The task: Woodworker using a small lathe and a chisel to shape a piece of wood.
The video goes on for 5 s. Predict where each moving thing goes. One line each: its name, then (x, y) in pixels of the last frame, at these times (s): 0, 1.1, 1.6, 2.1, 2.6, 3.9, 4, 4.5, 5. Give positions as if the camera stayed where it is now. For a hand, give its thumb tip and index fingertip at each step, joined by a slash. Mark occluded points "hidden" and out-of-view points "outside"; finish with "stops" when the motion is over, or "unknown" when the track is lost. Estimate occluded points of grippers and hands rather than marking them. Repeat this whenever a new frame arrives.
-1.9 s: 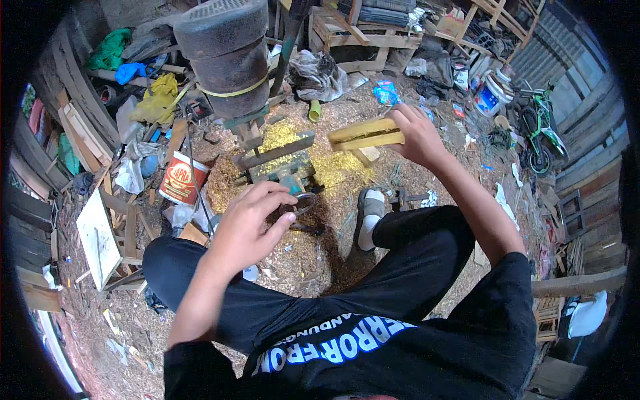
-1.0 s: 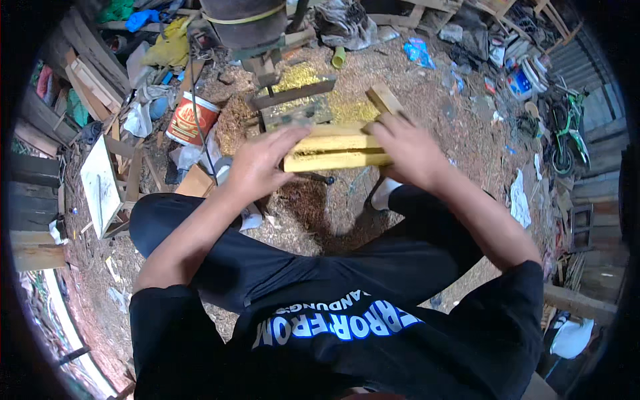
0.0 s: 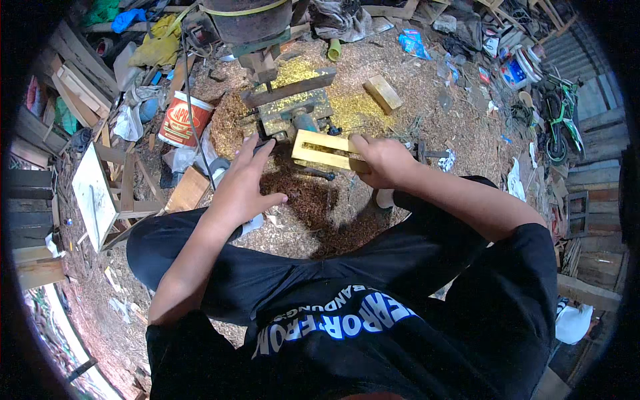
yellow slotted wooden block: (338, 152) (325, 160) (333, 157) (353, 137) (346, 131) (343, 139) (338, 144) (317, 135) (321, 121)
left hand: (281, 199)/(271, 141) (287, 144)/(292, 146) (303, 168)/(294, 144) (298, 171)/(302, 128) (279, 140)/(271, 112) (293, 166)/(268, 117) (297, 172)/(274, 118) (284, 163)/(277, 123) (277, 157)/(264, 115)
right hand: (364, 171)/(356, 145) (353, 174)/(335, 143) (358, 179)/(344, 132) (357, 144)/(353, 121) (354, 151)/(355, 121) (352, 153)/(343, 122) (350, 154)/(336, 123) (356, 141)/(346, 95) (374, 125)/(372, 82)

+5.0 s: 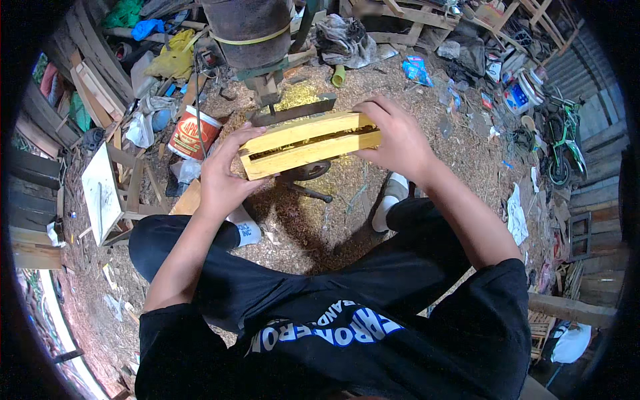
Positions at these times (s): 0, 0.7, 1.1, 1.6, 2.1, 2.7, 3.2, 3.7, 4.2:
yellow slotted wooden block: (312, 143) (315, 148) (285, 142) (280, 194) (289, 217) (296, 219) (303, 216) (307, 218) (301, 222)
left hand: (271, 173)/(261, 135) (287, 171)/(296, 124) (271, 168)/(263, 130) (267, 214)/(266, 183) (284, 233)/(287, 202) (286, 235)/(294, 205) (293, 233)/(301, 200) (296, 234)/(306, 203) (294, 237)/(303, 205)
right hand: (362, 148)/(360, 108) (341, 163)/(339, 123) (370, 140)/(374, 108) (386, 197)/(384, 187) (372, 212)/(376, 212) (367, 226)/(374, 222) (371, 223)/(373, 221) (372, 216)/(380, 217) (373, 242)/(379, 242)

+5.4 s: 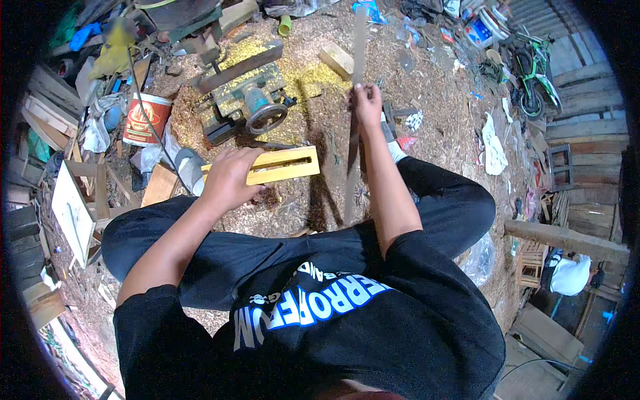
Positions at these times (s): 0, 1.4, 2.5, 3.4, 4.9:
yellow slotted wooden block: (266, 166) (270, 150) (293, 165) stops
long thin wooden stick: (356, 108) (460, 63) (430, 115) (420, 138) (404, 131)
left hand: (261, 186)/(263, 151) (261, 169)/(265, 135) (292, 179)/(287, 162) (291, 182)/(286, 164) (294, 182)/(291, 161)
right hand: (358, 86)/(360, 88) (474, 52)/(453, 66) (373, 125)/(372, 116) (354, 151)/(342, 144) (349, 151)/(347, 148)

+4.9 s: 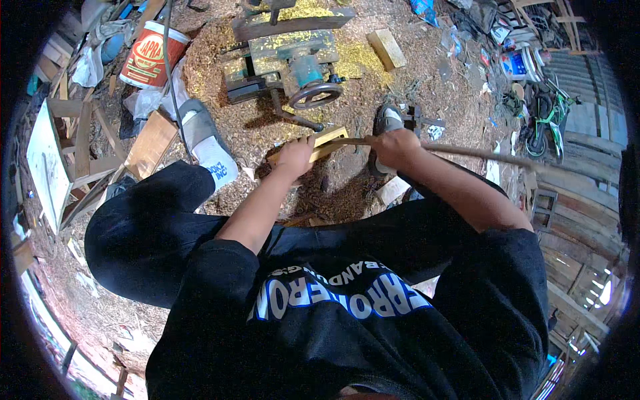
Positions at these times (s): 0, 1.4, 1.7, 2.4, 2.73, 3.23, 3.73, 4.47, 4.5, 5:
yellow slotted wooden block: (314, 146) (314, 146) (315, 146) (301, 153) (304, 149) (299, 151) (303, 150) stops
long thin wooden stick: (438, 148) (446, 146) (446, 170) (441, 143) (429, 159) (429, 152) (421, 154) (441, 145) (443, 147) (443, 154)
left hand: (307, 163)/(308, 139) (306, 164)/(306, 140) (305, 167)/(308, 141) (283, 178)/(287, 144) (278, 173)/(282, 149) (276, 165)/(278, 150) (288, 152)/(281, 156) (291, 156)/(286, 156) stops
right hand: (380, 151)/(376, 145) (389, 146)/(384, 139) (374, 154)/(372, 146) (371, 153)/(371, 149) (349, 162)/(350, 159) (339, 159)/(342, 156) (333, 162)/(337, 159) (356, 152)/(362, 152) stops

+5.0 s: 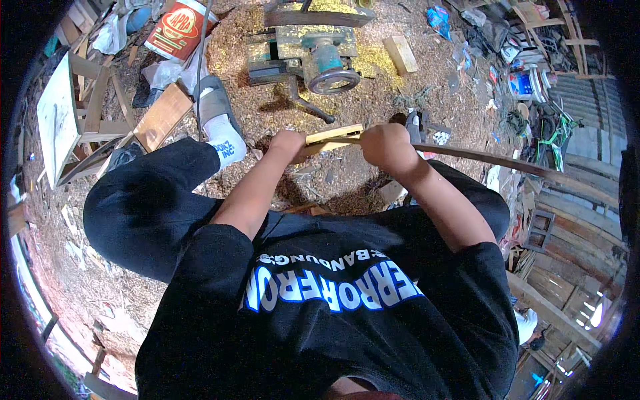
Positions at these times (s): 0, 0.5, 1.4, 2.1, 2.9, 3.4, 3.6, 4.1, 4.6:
yellow slotted wooden block: (317, 141) (319, 140) (321, 139) (322, 143) (327, 143) (324, 143) (325, 139) (320, 137) (360, 118)
long thin wooden stick: (450, 152) (451, 154) (442, 150) (444, 161) (446, 179) (478, 141) (479, 117) (476, 122) (468, 113)
left hand: (297, 144)/(297, 142) (299, 156)/(297, 144) (299, 146)/(299, 141) (299, 155)/(298, 144) (305, 146)/(304, 146) (303, 153)/(306, 137) (303, 151)/(309, 133) (297, 141)/(315, 120) (316, 129)/(344, 95)
right hand: (368, 143)/(373, 146) (370, 145)/(374, 148) (352, 142)/(356, 143) (353, 147)/(357, 149) (358, 150)/(361, 151) (418, 138)/(408, 130) (433, 119)/(419, 115) (429, 106)/(419, 91) (438, 89)/(437, 75)

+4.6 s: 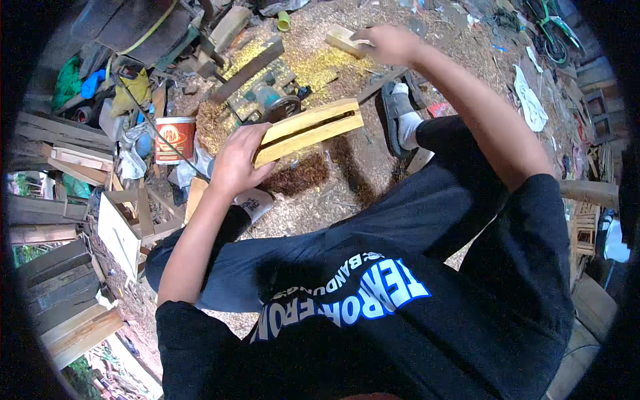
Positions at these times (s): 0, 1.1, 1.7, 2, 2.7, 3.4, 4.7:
yellow slotted wooden block: (298, 131) (215, 14) (215, 44) (237, 46) (258, 31) (276, 37) (274, 17)
left hand: (270, 161)/(269, 126) (153, 61)/(150, 46) (131, 64)/(181, 49) (157, 60)/(206, 56) (183, 36)/(222, 35) (208, 54)/(201, 40) (238, 72)/(211, 28)
right hand: (361, 51)/(355, 39) (261, 11)/outside (265, 37)/outside (281, 43)/(260, 6) (306, 34)/outside (315, 62)/(306, 22) (307, 29)/outside

